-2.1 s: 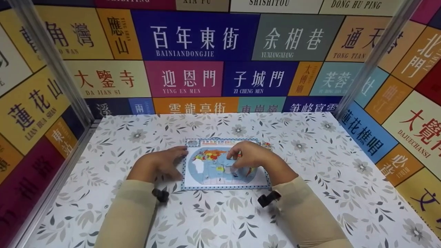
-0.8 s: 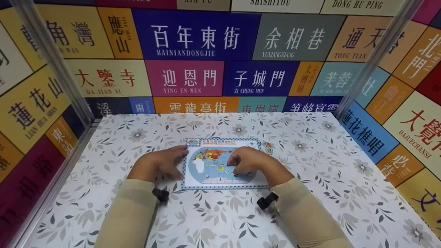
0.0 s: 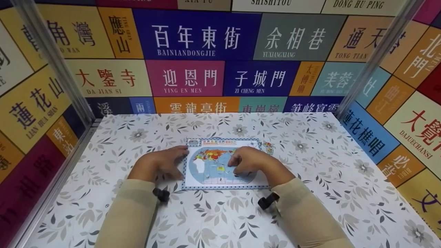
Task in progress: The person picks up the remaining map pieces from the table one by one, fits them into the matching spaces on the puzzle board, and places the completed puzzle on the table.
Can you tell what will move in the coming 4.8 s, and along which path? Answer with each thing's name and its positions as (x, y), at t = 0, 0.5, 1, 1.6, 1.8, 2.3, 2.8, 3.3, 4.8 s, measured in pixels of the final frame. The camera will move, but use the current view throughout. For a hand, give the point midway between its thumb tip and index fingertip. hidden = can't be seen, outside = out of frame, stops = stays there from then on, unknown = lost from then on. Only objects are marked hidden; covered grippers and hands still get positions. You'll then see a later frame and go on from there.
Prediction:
right hand: (236, 167) (236, 167) (237, 167) (243, 156) (248, 148) (265, 140) (272, 140) (273, 144) (271, 144)

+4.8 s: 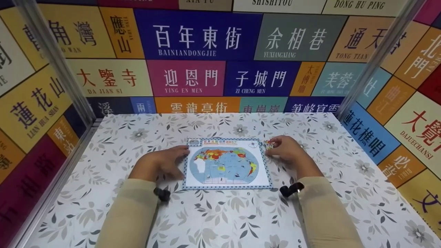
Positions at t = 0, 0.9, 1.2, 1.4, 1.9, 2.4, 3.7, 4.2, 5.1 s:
multicolored Africa puzzle piece: (269, 145) (246, 145) (231, 148) (220, 150) (202, 156) (201, 160) stops
right hand: (271, 144) (248, 144) (234, 147) (223, 149) (203, 156) (203, 160) stops

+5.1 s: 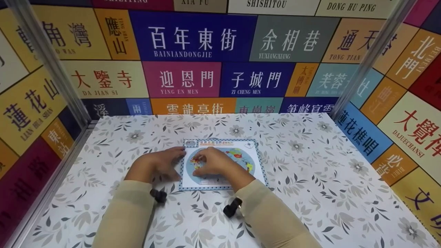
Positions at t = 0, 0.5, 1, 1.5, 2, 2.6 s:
right hand: (198, 164) (198, 164) (203, 158) (216, 148) (238, 143) (254, 135)

